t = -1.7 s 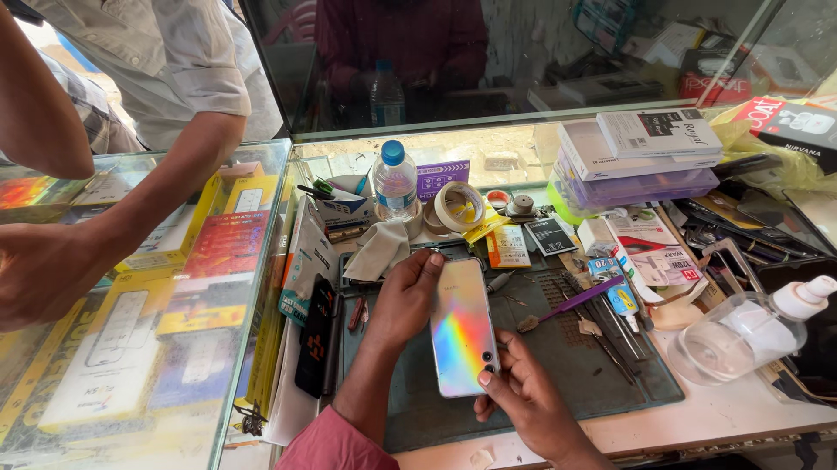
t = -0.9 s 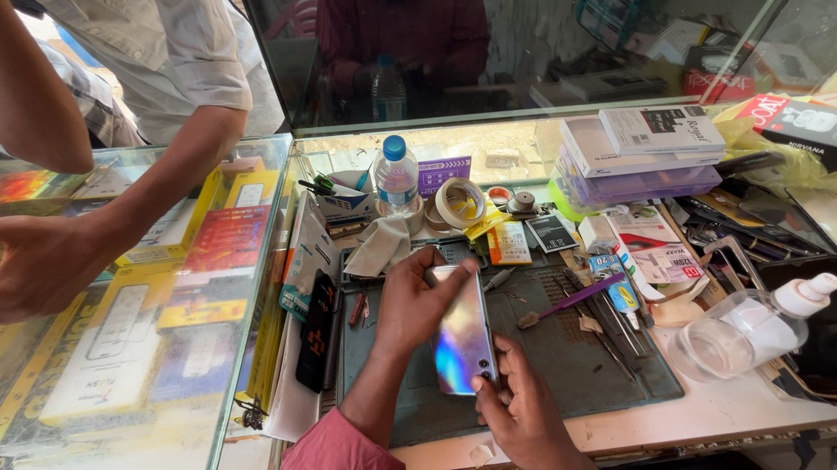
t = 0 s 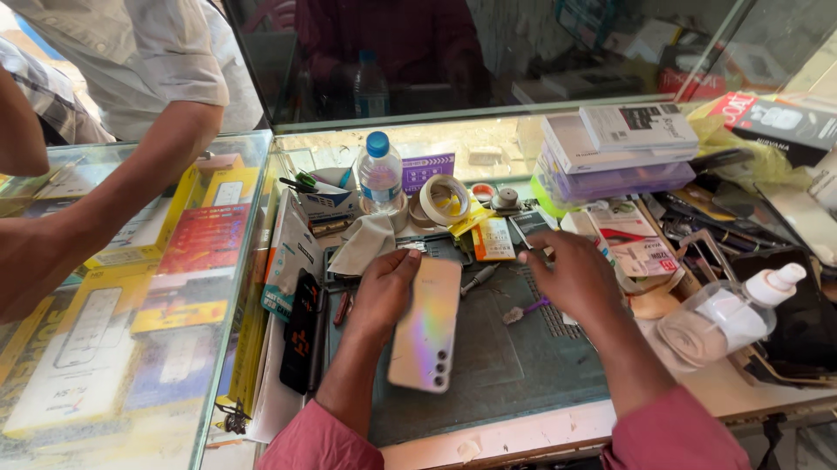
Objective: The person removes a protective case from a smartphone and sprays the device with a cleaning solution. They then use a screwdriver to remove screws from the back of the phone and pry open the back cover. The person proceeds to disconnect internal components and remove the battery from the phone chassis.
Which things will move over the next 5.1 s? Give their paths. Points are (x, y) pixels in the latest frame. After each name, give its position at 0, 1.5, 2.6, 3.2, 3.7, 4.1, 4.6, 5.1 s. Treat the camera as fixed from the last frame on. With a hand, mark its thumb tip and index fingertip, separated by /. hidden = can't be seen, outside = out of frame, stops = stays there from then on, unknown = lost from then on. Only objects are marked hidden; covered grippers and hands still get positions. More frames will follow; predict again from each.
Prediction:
smartphone body: (426, 322) (457, 381) stops
iridescent phone back cover: (426, 322) (457, 381) stops
left hand: (418, 249)/(430, 259) (464, 262)/(450, 248) (437, 246)/(433, 223) (466, 275)/(466, 223) (468, 275)/(463, 220) (466, 285)/(462, 219) (469, 287)/(460, 220) (478, 283)/(463, 223)
right hand: (524, 257)/(532, 244) (479, 259)/(487, 241) (495, 248)/(500, 230) (495, 243)/(502, 223) stops

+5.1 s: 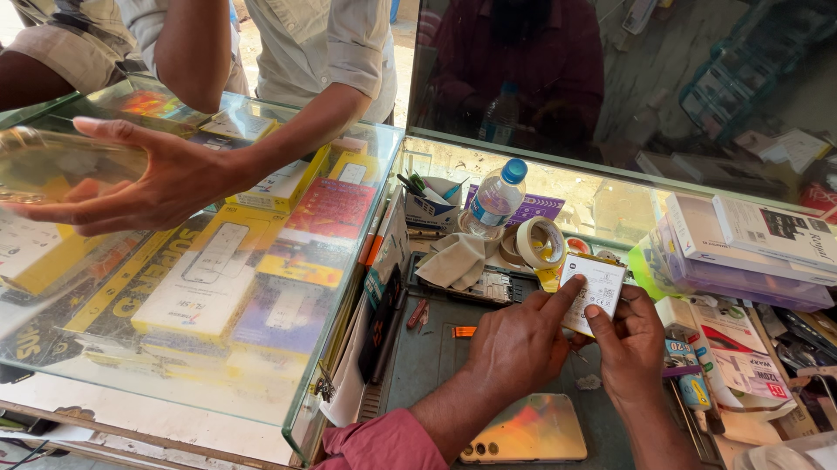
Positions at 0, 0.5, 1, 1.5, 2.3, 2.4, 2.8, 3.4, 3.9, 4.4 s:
smartphone body: (526, 430) (526, 430) (526, 430) (526, 430) (526, 430) (526, 430) (526, 430) (533, 427) (550, 411) (571, 410)
iridescent phone back cover: (526, 430) (526, 430) (526, 430) (526, 430) (526, 430) (526, 430) (526, 430) (539, 426) (561, 404) (579, 402)
white and orange phone battery: (588, 294) (633, 286) (576, 320) (564, 321) (602, 295) (637, 295) (633, 306) (627, 311) stops
left hand: (572, 340)/(574, 277) (545, 318)/(542, 286) (564, 322)/(555, 315) (541, 308)/(535, 321) (552, 311)/(544, 309) (562, 343)/(551, 326) (557, 383)/(547, 360) outside/(544, 395) (559, 441)/(547, 390) (583, 431)/(581, 393)
right hand: (593, 308)/(602, 288) (636, 299)/(649, 286) (593, 324)/(592, 312) (568, 334)/(578, 319) (618, 305)/(618, 290) (643, 302)/(654, 289) (644, 312)/(661, 298) (631, 299)/(637, 292) (600, 432)/(603, 378) (610, 427)/(615, 381)

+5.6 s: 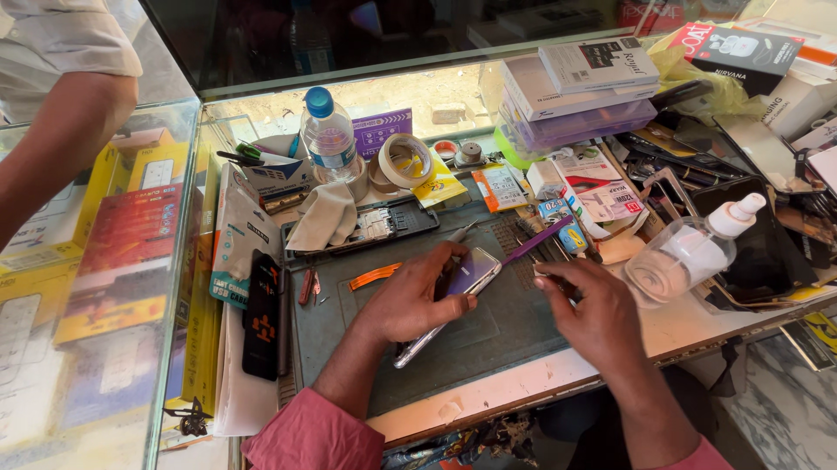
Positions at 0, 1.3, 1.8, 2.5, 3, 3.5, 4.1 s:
smartphone body: (447, 304) (448, 325) (443, 331) stops
iridescent phone back cover: (455, 287) (460, 303) (457, 309) stops
thin metal pry tool: (560, 281) (624, 265) (599, 338) (592, 358) (589, 371) (544, 386) (588, 366)
left hand: (473, 307)/(463, 257) (476, 317)/(463, 280) (475, 321)/(455, 305) (474, 325)/(454, 312) (477, 327)/(452, 318) (475, 316)/(451, 312) (478, 333)/(462, 308)
right hand: (535, 287)/(538, 269) (616, 288)/(596, 284) (546, 320)/(548, 304) (528, 340)/(527, 329) (520, 339)/(528, 332) (506, 334)/(512, 332) (522, 343)/(530, 331)

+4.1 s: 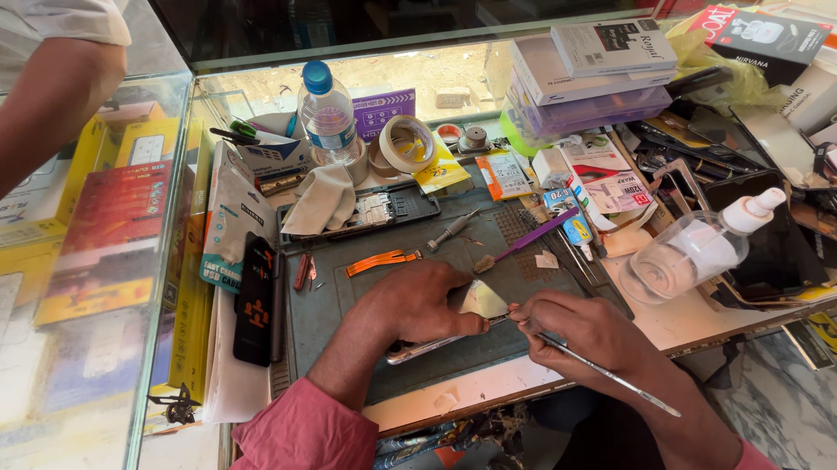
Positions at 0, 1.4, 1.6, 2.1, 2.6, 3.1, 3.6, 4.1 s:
thin metal pry tool: (595, 366) (603, 359) (606, 353) (586, 355) (567, 368) (611, 339) (562, 314) (531, 313)
left hand: (482, 328)/(465, 301) (482, 320)/(464, 297) (480, 324)/(457, 303) (479, 319)/(462, 299) (475, 311)/(460, 292) (473, 310)/(463, 289) (472, 321)/(463, 290) (474, 336)/(455, 306)
right hand: (527, 340)/(535, 328) (533, 330)/(539, 324) (535, 334)/(538, 325) (518, 320)/(528, 319) (509, 319)/(522, 322) (545, 308)/(549, 299) (511, 303)/(490, 281) (505, 294)/(492, 282)

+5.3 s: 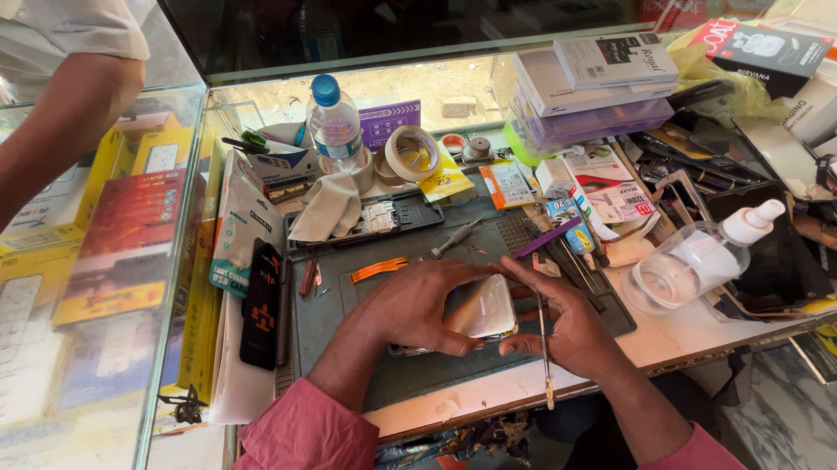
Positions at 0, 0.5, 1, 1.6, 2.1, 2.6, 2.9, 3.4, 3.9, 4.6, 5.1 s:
smartphone body: (455, 326) (460, 323) (471, 320) (463, 313) (458, 310) (458, 308) (455, 308) (451, 320) (442, 325) (470, 284) (421, 304)
iridescent phone back cover: (468, 311) (476, 305) (471, 295) (439, 275) (421, 266) (415, 261) (427, 268) (438, 287) (445, 306) (474, 268) (441, 278)
thin metal pry tool: (543, 333) (548, 341) (550, 344) (553, 333) (554, 338) (554, 337) (545, 337) (495, 351) (486, 370) (497, 359) (505, 351)
left hand: (470, 350)/(491, 271) (476, 344)/(493, 270) (474, 335)/(485, 261) (454, 322)/(460, 248) (444, 307)/(441, 233) (436, 300)/(428, 218) (444, 307)/(447, 231) (453, 327)/(471, 250) (429, 336)/(436, 254) (449, 299)/(390, 191) (432, 293)/(415, 260)
right hand: (504, 352)/(507, 259) (506, 349)/(509, 269) (507, 352)/(511, 270) (509, 347)/(511, 273) (513, 346)/(514, 273) (511, 347)/(513, 274) (502, 346)/(507, 273) (465, 354)/(474, 274) (458, 354)/(472, 294) (491, 307)/(486, 275) (469, 320)/(496, 286)

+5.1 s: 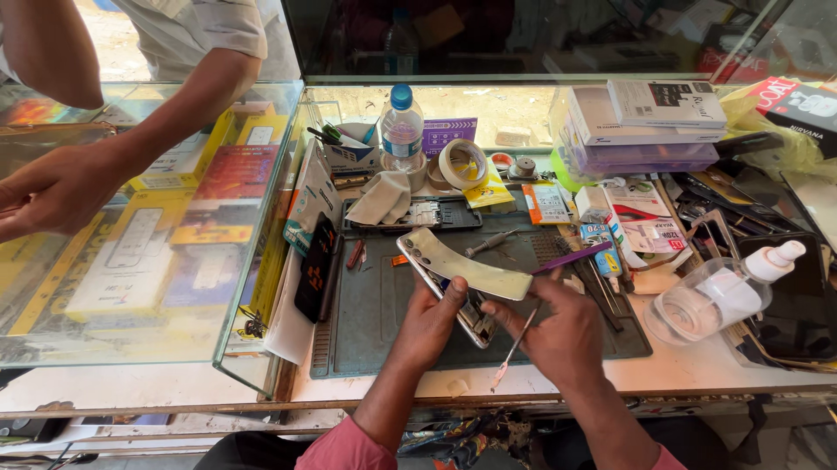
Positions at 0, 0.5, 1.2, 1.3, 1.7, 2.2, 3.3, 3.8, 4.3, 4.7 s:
smartphone body: (447, 292) (443, 309) (446, 314) (448, 314) (448, 315) (448, 315) (438, 320) (441, 324) (427, 321) (410, 313)
iridescent phone back cover: (468, 270) (457, 292) (490, 257) (491, 257) (496, 249) (501, 242) (504, 216) (506, 219) (551, 221) (570, 218)
thin metal pry tool: (517, 342) (516, 350) (557, 291) (563, 296) (566, 285) (572, 271) (582, 218) (586, 214) (635, 257) (639, 280)
left hand: (458, 280)/(448, 255) (449, 286)/(419, 242) (465, 291)/(433, 247) (466, 292)/(434, 248) (465, 294)/(436, 247) (460, 299)/(438, 253) (444, 305)/(469, 294) (442, 307)/(473, 301) (413, 292)/(445, 256) (364, 278)/(418, 236)
right hand: (487, 309)/(517, 284) (498, 330)/(483, 292) (520, 258)/(520, 248) (522, 256)/(522, 247) (523, 248)/(527, 239) (527, 240)/(531, 232) (527, 198)/(529, 198) (531, 202)/(527, 191) (584, 217)/(582, 208) (595, 231)/(598, 217)

